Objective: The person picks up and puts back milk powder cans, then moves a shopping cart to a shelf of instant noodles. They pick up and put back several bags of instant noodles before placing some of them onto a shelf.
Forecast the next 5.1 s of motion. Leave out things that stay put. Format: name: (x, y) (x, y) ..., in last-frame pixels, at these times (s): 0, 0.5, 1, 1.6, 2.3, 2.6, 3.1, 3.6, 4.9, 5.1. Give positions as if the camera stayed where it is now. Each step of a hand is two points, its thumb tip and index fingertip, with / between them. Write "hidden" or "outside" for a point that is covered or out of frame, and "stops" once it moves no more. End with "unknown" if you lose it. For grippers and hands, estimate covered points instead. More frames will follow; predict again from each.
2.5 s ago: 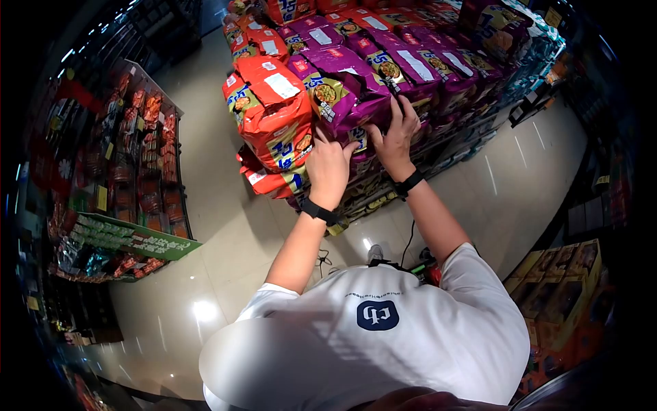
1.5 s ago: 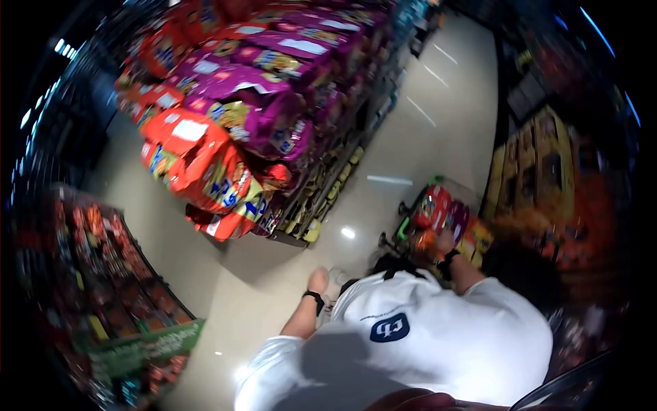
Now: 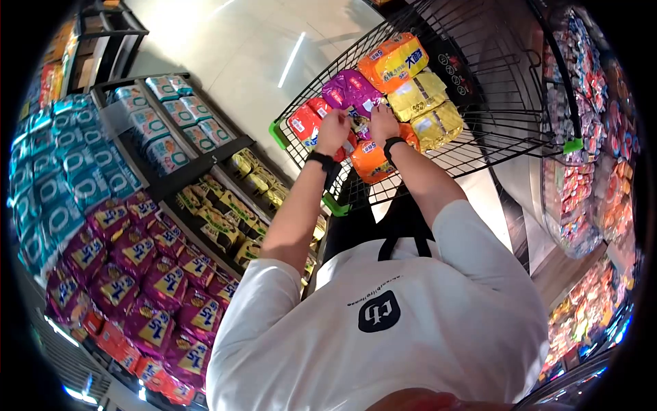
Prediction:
shopping cart with green corners: (421, 108) (421, 108) (421, 108) (421, 108) (421, 108) (421, 108) hidden hidden (405, 119) (409, 122)
purple instant noodle multipack: (352, 95) (352, 103) (359, 174) (242, 378) (196, 386) (146, 385) (83, 337) (93, 325) stops
left hand: (349, 114)/(344, 112) (354, 85)/(342, 99) (309, 189)/(334, 200) outside (222, 410)/(207, 407) outside (97, 369)/(101, 372) (103, 355)/(108, 361) (289, 261)/(287, 254) (318, 258)/(316, 252)
right hand: (370, 119)/(375, 109) (380, 127)/(377, 119) (404, 190)/(442, 124) (298, 387)/outside outside outside (99, 360)/(70, 360) (102, 340)/(74, 339) (395, 205)/(398, 189) (407, 210)/(402, 192)

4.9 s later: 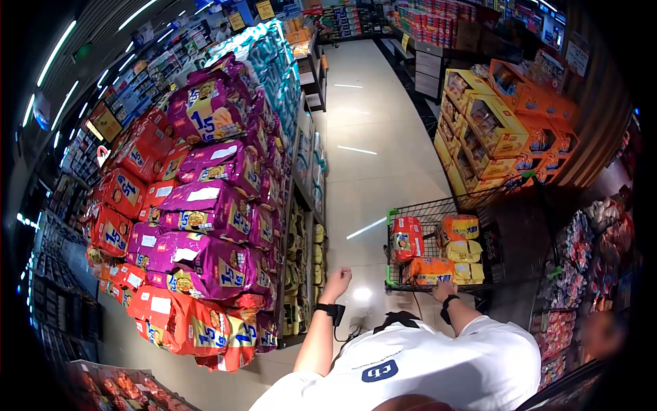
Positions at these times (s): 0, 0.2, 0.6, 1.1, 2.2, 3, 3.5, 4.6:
shopping cart with green corners: (457, 245) (455, 246) (452, 251) (463, 271) (440, 327) (426, 366) (414, 385) outside
left hand: (349, 270)/(348, 269) (358, 294)/(355, 293) (398, 312)/(396, 294) (395, 339)/(401, 327) (385, 398)/(390, 388) (291, 400)/(292, 401) (300, 401)/(303, 399) outside
right hand: (431, 288)/(436, 282) (437, 293)/(438, 283) (445, 303)/(440, 288) (450, 331)/(446, 317) (433, 396)/(430, 386) outside outside outside

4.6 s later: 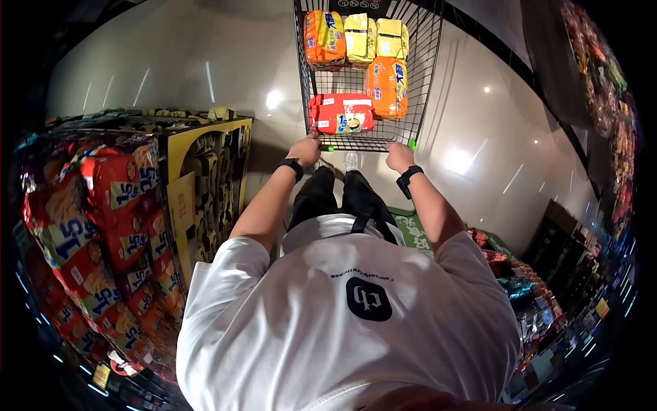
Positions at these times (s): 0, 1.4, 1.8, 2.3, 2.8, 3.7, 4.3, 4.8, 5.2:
shopping cart with green corners: (364, 67) (376, 96) (376, 96) (376, 96) (376, 96) (376, 96) (377, 103) (380, 86) (380, 86)
red instant noodle multipack: (342, 114) (352, 157) (259, 197) (130, 301) (60, 313) (60, 224) stops
orange and yellow noodle multipack: (387, 87) (387, 87) (387, 87) (387, 87) (387, 87) (387, 87) (387, 87) (381, 119) (370, 126)
left hand: (316, 148)/(319, 142) (324, 165)/(317, 159) (251, 279)/(173, 231) (175, 378)/(143, 378) (90, 371)/(83, 373) (103, 350)/(98, 365) (271, 255)/(270, 252) (308, 178)/(306, 178) (385, 137)/(387, 130)
right hand: (391, 151)/(385, 140) (384, 162)/(388, 149) (270, 269)/(261, 262) (134, 396)/(121, 390) unknown

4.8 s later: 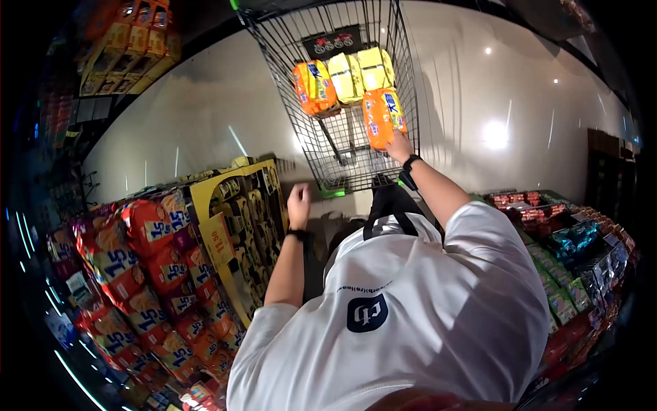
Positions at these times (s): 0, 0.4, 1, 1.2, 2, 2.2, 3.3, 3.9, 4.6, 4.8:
orange and yellow noodle multipack: (384, 117) (378, 124) (368, 145) (345, 139) (237, 289) (214, 316) (155, 375) (171, 387) (163, 385) (171, 388)
left hand: (307, 185)/(308, 186) (365, 124)/(366, 117) (330, 141)/(334, 134) (298, 172)/(293, 169) (217, 375)/(219, 375) (209, 397)/(212, 396) (173, 389)/(170, 394) outside/(189, 402) outside (197, 405)/(195, 399)
right hand: (385, 141)/(391, 132) (390, 131)/(388, 127) (382, 145)/(383, 138) (356, 143)/(354, 136) (245, 349)/(202, 327) (221, 368)/(185, 352) (156, 386)/(140, 384) (156, 394)/(138, 384) (151, 379)/(152, 378) (154, 388)/(146, 384)

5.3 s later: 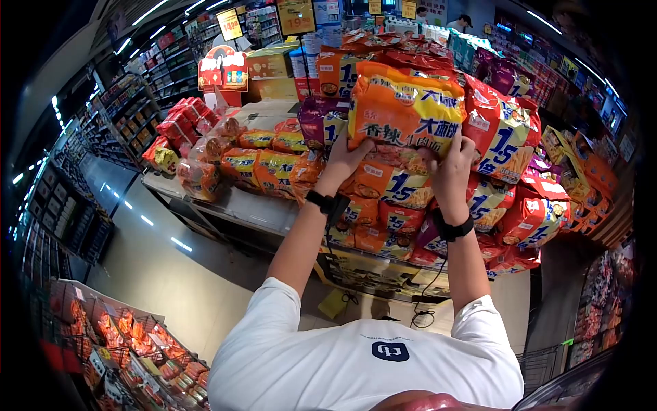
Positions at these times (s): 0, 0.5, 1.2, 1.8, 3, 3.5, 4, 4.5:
shopping cart with green corners: (542, 368) (542, 368) (480, 398) (475, 404) outside stops
orange and yellow noodle multipack: (487, 377) (487, 377) (487, 377) (487, 377) (462, 390) (468, 408) (453, 386) (370, 290)
left hand: (372, 137)/(359, 117) (376, 139)/(353, 117) (382, 317)/(383, 314) (406, 364)/(404, 361) (455, 395)/(453, 382) (464, 399)/(461, 398) (458, 376)/(453, 372) (319, 305)/(318, 262)
right hand: (435, 148)/(462, 120) (430, 155)/(455, 127) (421, 404)/(433, 408) outside (452, 402)/(455, 400) (458, 409)/(462, 408) outside/(485, 408) (396, 308)/(395, 302)

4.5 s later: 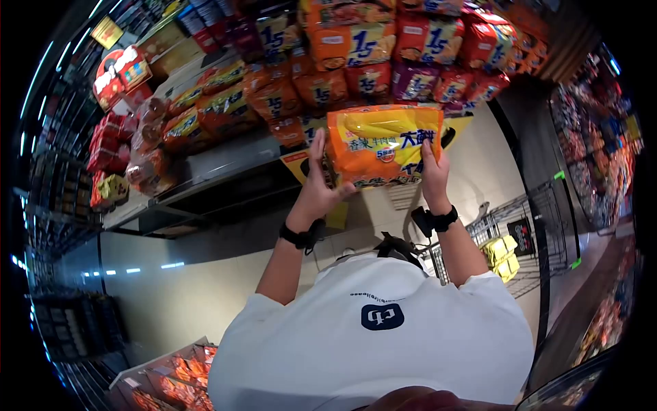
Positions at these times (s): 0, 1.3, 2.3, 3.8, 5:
shopping cart with green corners: (503, 247) (503, 247) (492, 263) (372, 295) (329, 300)
orange and yellow noodle multipack: (385, 145) (263, 49) (266, 56) (266, 56) hidden
left hand: (356, 172)/(327, 134) (248, 88)/(221, 84) (292, 247)/(290, 248) (206, 267)/(209, 266) (173, 246)/(171, 248)
right hand: (424, 141)/(418, 139) (336, 107)/(325, 97) (433, 268)/(444, 261) (286, 311)/(289, 302) (240, 307)/(247, 304)

